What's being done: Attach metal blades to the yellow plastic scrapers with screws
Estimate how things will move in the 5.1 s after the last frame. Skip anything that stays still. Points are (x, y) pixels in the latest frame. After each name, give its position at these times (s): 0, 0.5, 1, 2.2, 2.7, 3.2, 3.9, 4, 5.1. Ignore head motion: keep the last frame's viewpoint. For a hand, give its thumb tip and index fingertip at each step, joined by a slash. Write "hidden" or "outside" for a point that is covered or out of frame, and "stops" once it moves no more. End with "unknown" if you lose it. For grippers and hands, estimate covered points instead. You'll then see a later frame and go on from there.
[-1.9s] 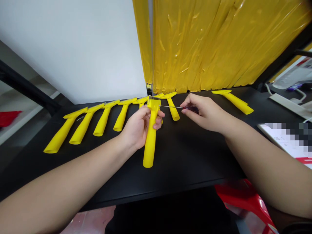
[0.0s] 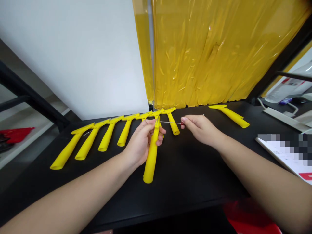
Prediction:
yellow plastic scraper with blade: (154, 147) (152, 147) (152, 149) (155, 148) (158, 151) (157, 149) (158, 151) (158, 151) (168, 132)
small screwdriver: (181, 124) (189, 116) (181, 119) (197, 127) (205, 123) (206, 126) stops
left hand: (157, 125)/(155, 123) (157, 126)/(154, 123) (156, 126)/(155, 123) (159, 125)/(153, 124) (170, 133)/(162, 125) (167, 129)/(163, 125) (171, 131)/(163, 130) (171, 131)/(163, 129) (169, 142)/(181, 132)
right hand: (181, 118)/(184, 128) (181, 117)/(184, 128) (180, 119)/(183, 129) (186, 114)/(187, 124) (204, 122)/(204, 121) (203, 131)/(203, 130) (173, 137)/(174, 136) (172, 136)/(175, 135) (178, 131)/(179, 124)

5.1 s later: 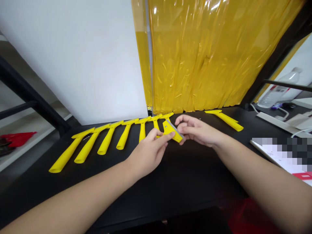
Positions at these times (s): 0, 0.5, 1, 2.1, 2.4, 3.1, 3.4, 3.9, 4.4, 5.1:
yellow plastic scraper with blade: (166, 135) (162, 153) (162, 152) (162, 157) stops
small screwdriver: (198, 127) (198, 127) (198, 127) (198, 127) (199, 118) (201, 101) (176, 124) (172, 126) (168, 128) (168, 129)
small metal screw: hidden (180, 135) (181, 136) (183, 140) (183, 141) (184, 141) (184, 142) stops
small metal screw: (200, 119) (196, 114) (193, 111) (178, 130) (172, 137) (171, 137) (171, 138) (171, 138) hidden hidden
left hand: (166, 145)/(177, 135) (171, 139)/(168, 135) (167, 140)/(167, 133) (172, 144)/(171, 140) (171, 144)/(171, 139) (171, 144)/(169, 139) stops
right hand: (175, 133)/(176, 128) (201, 119)/(198, 118) (192, 112)/(192, 112) (168, 139)/(172, 136) (183, 123)/(186, 118) (207, 96)/(216, 92) (178, 119)/(183, 108) (176, 123)/(178, 112) (175, 122)/(173, 119) (175, 125)/(172, 123)

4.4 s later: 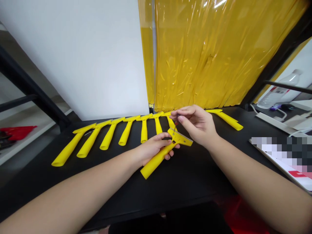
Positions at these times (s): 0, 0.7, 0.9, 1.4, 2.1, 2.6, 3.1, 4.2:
yellow plastic scraper with blade: (164, 152) (163, 152) (163, 153) (164, 152) (163, 153) (163, 153) (157, 138) (153, 133)
small screwdriver: (175, 123) (175, 124) (176, 124) (175, 125) (175, 127) (177, 127) (181, 114) (180, 121)
small metal screw: (185, 141) (184, 141) (185, 142) (185, 142) (185, 142) (185, 142) (170, 118) hidden
left hand: (174, 141)/(171, 137) (173, 141)/(171, 138) (172, 142)/(171, 138) (174, 142)/(172, 138) (174, 142)/(172, 138) (175, 142)/(171, 138) (165, 125)/(157, 121) (159, 128)/(157, 120)
right hand: (179, 118)/(177, 116) (179, 121)/(176, 119) (178, 123)/(177, 120) (179, 124)/(175, 122) (179, 127)/(175, 124) (181, 128)/(177, 121) (190, 120)/(191, 115) (178, 126)/(182, 124)

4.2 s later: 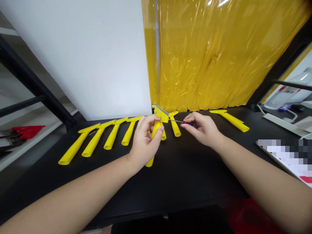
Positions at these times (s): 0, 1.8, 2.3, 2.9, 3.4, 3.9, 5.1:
yellow plastic scraper with blade: (156, 133) hidden hidden hidden hidden (200, 116) (191, 122)
small screwdriver: (183, 122) (184, 152) stops
left hand: (161, 129)/(160, 121) (171, 134)/(163, 132) (173, 135)/(164, 133) (174, 135)/(167, 134) (161, 122)/(158, 121) (168, 141)/(172, 136) (165, 140)/(164, 130)

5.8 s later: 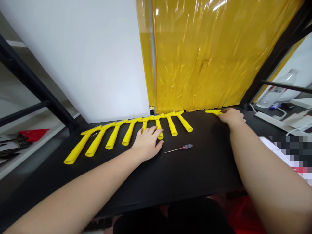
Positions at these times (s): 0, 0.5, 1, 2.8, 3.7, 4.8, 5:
yellow plastic scraper without blade: (223, 116) (217, 117) (169, 132) (163, 150) (156, 161) (158, 155) (161, 155)
yellow plastic clamp plate: hidden hidden (229, 117) hidden (223, 137) (185, 142) (187, 142)
metal scraper blade: hidden hidden (224, 118) hidden (221, 140) (183, 147) (191, 150)
left hand: (162, 140)/(163, 131) (162, 140)/(163, 131) (170, 136)/(169, 137) (169, 154)/(170, 148) (170, 154)/(169, 149) (164, 156)/(163, 153) (164, 157)/(163, 153)
right hand: (218, 114)/(221, 111) (212, 118)/(215, 118) (170, 143)/(179, 135) (216, 116)/(214, 113) (226, 147)/(221, 137) (186, 148)/(181, 140) (192, 141)/(186, 141)

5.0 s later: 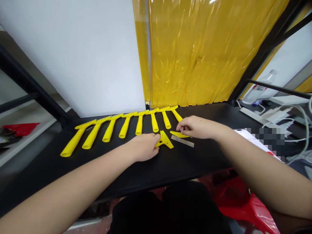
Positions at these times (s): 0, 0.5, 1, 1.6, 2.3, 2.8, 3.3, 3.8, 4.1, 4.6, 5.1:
yellow plastic clamp plate: (179, 135) (179, 135) (178, 134) (181, 131) (175, 128) stops
metal scraper blade: (183, 141) (183, 141) (183, 141) (183, 141) (183, 141) (183, 142) (187, 143) (189, 142) (190, 143) (180, 148) (189, 176)
right hand: (183, 133)/(179, 133) (181, 134)/(180, 134) (184, 138)/(181, 134) (186, 131)/(186, 132) (184, 143)/(181, 138) (184, 142)/(180, 138) (181, 137)/(180, 138) (185, 136)/(181, 136) (185, 140)/(182, 139) (184, 159)/(177, 152) (198, 180)/(189, 180)

